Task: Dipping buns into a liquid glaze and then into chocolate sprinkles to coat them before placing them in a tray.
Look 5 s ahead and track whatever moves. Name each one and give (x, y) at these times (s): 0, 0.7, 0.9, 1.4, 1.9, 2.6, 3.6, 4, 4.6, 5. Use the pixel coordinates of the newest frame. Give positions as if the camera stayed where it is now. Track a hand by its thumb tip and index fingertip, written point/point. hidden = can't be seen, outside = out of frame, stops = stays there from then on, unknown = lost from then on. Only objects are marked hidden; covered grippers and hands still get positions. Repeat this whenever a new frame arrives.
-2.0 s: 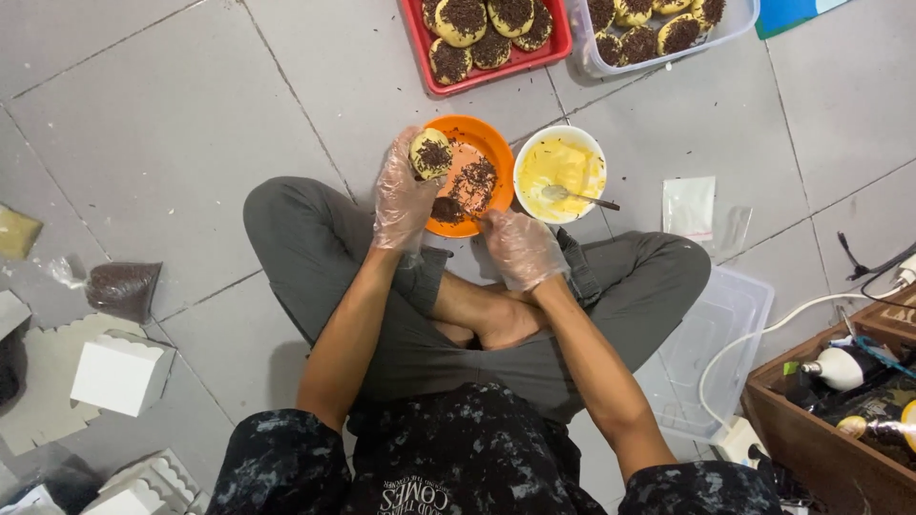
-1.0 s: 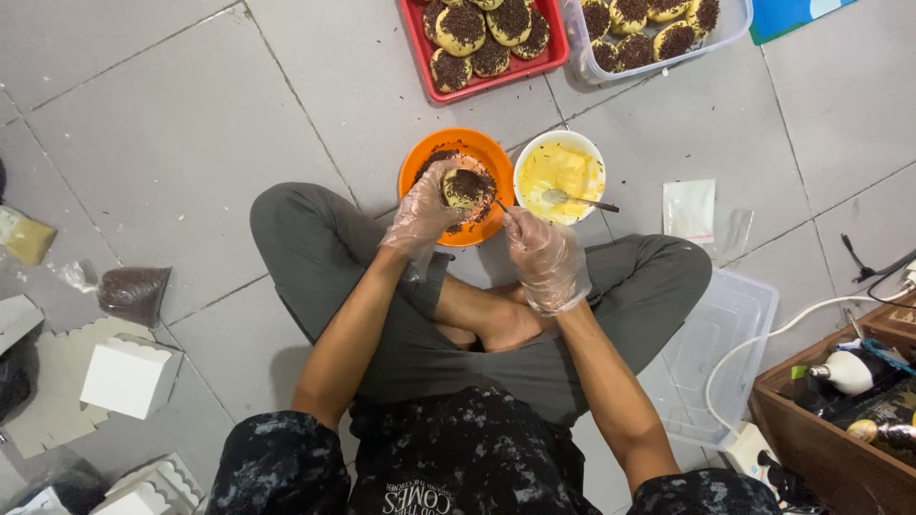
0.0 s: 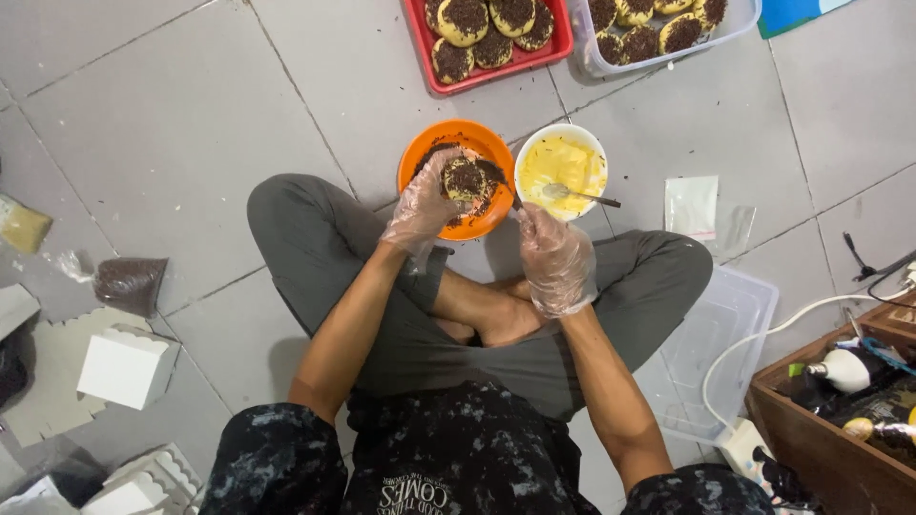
round bun with chocolate sprinkles: (464, 179) (446, 167) (445, 164) (443, 167) (462, 183) stops
metal sprinkle spoon: (508, 189) (502, 192) (482, 220) (485, 214) (495, 200) (501, 199) (499, 203) (500, 203) (496, 209) (507, 199)
left hand: (473, 207)/(466, 153) (451, 185)/(439, 131) (455, 188)/(436, 135) (450, 190)/(431, 138) (478, 205)/(453, 159) (482, 207)/(461, 156) (474, 204)/(469, 149) (485, 207)/(468, 153) stops
right hand: (520, 213)/(525, 210) (514, 209)/(514, 215) (495, 231)/(498, 235) (506, 232)/(502, 231) (508, 216)/(507, 210) (512, 223)/(516, 213) (516, 221)/(511, 224) (519, 223)/(515, 226) (514, 222)/(513, 225) (533, 221)/(529, 225)

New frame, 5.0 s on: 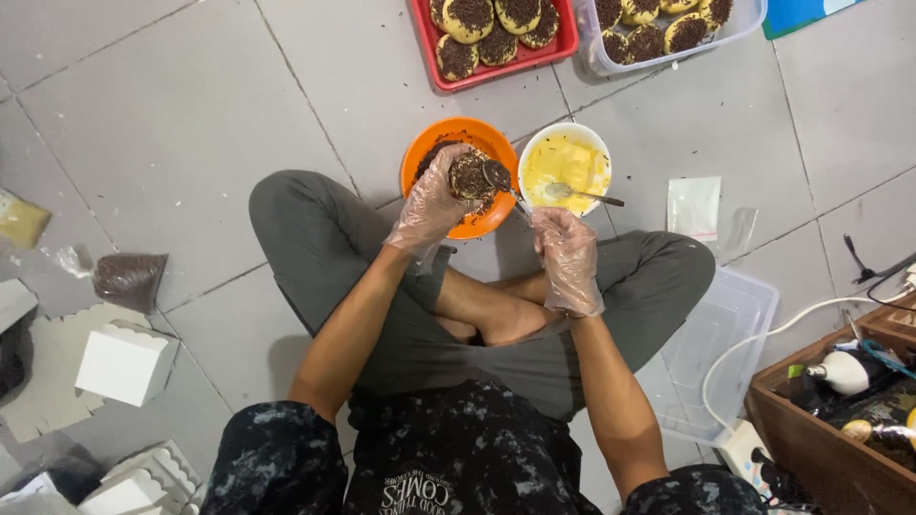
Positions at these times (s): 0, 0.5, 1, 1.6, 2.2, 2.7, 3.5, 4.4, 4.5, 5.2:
round bun with chocolate sprinkles: (471, 176) (472, 175) (448, 160) (445, 159) (468, 173) (473, 179) (445, 151) (464, 173) stops
metal sprinkle spoon: (512, 195) (521, 194) (512, 197) (472, 226) (508, 190) (516, 189) (471, 222) (502, 191) stops
left hand: (490, 204)/(473, 145) (487, 205)/(473, 144) (458, 190)/(448, 131) (452, 190)/(442, 133) (476, 204)/(460, 144) (485, 209)/(472, 149) (460, 178)/(437, 123) (479, 199)/(458, 145) (478, 201)/(459, 146) (482, 207)/(465, 145)
right hand: (537, 218)/(533, 222) (544, 216)/(539, 220) (523, 214)/(526, 218) (483, 231)/(480, 237) (518, 212)/(520, 210) (529, 218)/(531, 211) (485, 226)/(480, 228) (511, 213)/(515, 207) (511, 214)/(512, 207) (514, 220)/(521, 207)

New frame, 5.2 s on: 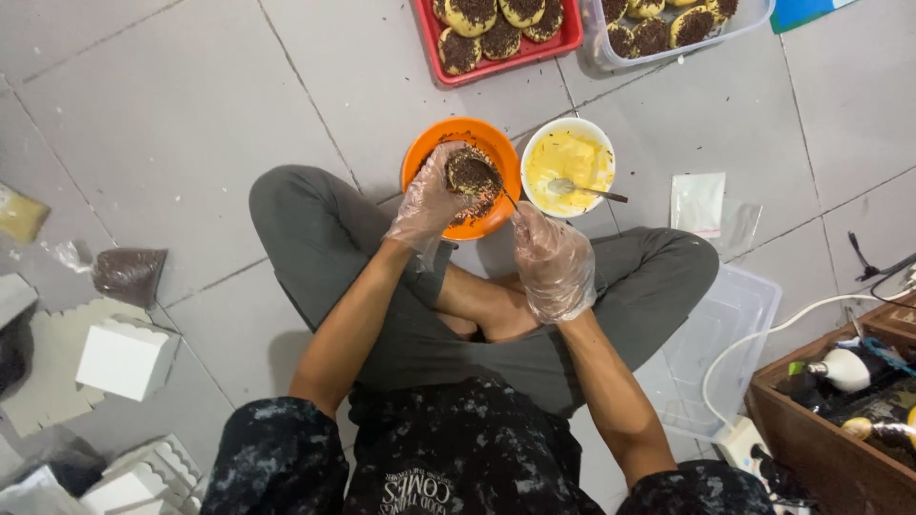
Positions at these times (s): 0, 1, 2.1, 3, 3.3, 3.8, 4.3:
round bun with chocolate sprinkles: (469, 172) (468, 168) (478, 177) (493, 173) (493, 170) (568, 108) outside
metal sprinkle spoon: (505, 193) (508, 190) (508, 219) stops
left hand: (484, 205)/(467, 143) (477, 198)/(466, 140) (487, 202)/(478, 144) (472, 197)/(487, 141) (476, 195)/(483, 138) (499, 186)/(465, 119) (500, 170)/(470, 113)
right hand: (517, 217)/(524, 204) (518, 215)/(523, 207) (499, 220)/(530, 183) (474, 197)/(523, 131) (475, 191)/(521, 127) (536, 123)/(600, 64) outside

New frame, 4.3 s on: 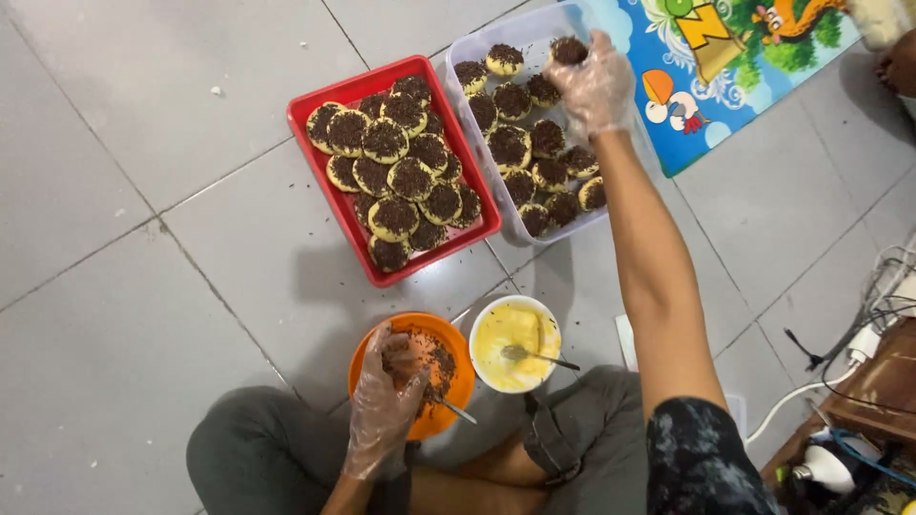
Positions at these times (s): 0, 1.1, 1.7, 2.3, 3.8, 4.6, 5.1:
round bun with chocolate sprinkles: (568, 53) (550, 41) (561, 48) (561, 48) hidden hidden hidden
plain round yellow bun: (584, 125) (584, 125) (605, 121) (633, 116) (443, 389) stops
left hand: (425, 376)/(386, 326) (430, 369)/(395, 324) (433, 371)/(394, 324) (443, 371)/(416, 328) (446, 392)/(434, 376) (446, 398)/(438, 388) (444, 394)/(438, 386)
right hand: (546, 55)/(586, 42) (558, 42)/(586, 56) (605, 126)/(618, 118) (618, 120)/(652, 108) (450, 389)/(446, 384) (446, 393)/(438, 396) (445, 392)/(443, 383)

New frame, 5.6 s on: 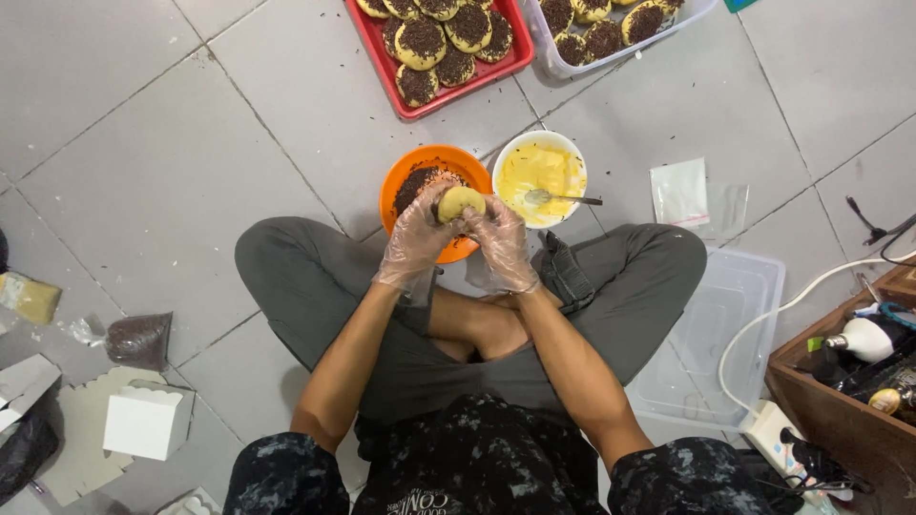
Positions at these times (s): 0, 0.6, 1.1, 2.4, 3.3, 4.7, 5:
plain round yellow bun: (461, 207) (459, 207) (453, 204) (455, 206) (391, 175) (446, 176) (451, 179)
metal glaze spoon: (564, 197) (564, 197) (565, 200) (540, 188) (584, 168) (591, 170) (606, 170)
left hand: (469, 225)/(453, 181) (482, 241)/(457, 177) (480, 235)/(449, 175) (480, 233)/(451, 176) (421, 187)/(369, 148) (473, 202)/(436, 149) (475, 209)/(441, 150)
right hand: (465, 208)/(469, 197) (506, 199)/(505, 180) (578, 198)/(587, 201) (552, 190)/(540, 186) (612, 168)/(599, 166) (606, 174)/(591, 172) (631, 168)/(610, 163)

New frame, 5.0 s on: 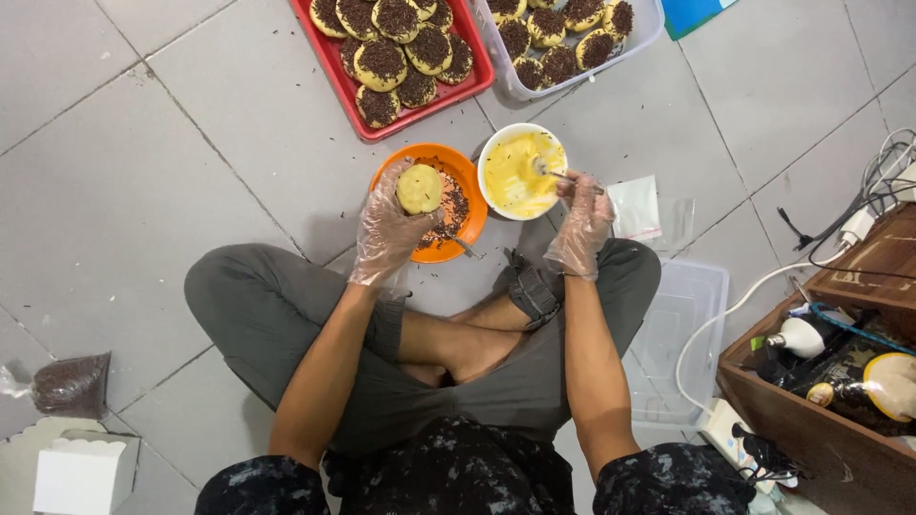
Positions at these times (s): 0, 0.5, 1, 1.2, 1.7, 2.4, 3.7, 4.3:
plain round yellow bun: (419, 189) (434, 196) (441, 202) stops
metal glaze spoon: (565, 177) (555, 172) (486, 196) (502, 195) (483, 195) (476, 201) (488, 201) (497, 198)
left hand: (444, 218)/(409, 161) (456, 224)/(427, 168) (461, 231)/(438, 176) (460, 232)/(440, 177) (464, 230)/(438, 180) stops
right hand: (588, 175)/(568, 171) (578, 174)/(565, 170) (515, 178)/(497, 186) (532, 184)/(511, 190) (517, 182)/(505, 188) (514, 185)/(496, 194) (527, 180)/(512, 190) (526, 182)/(515, 190)

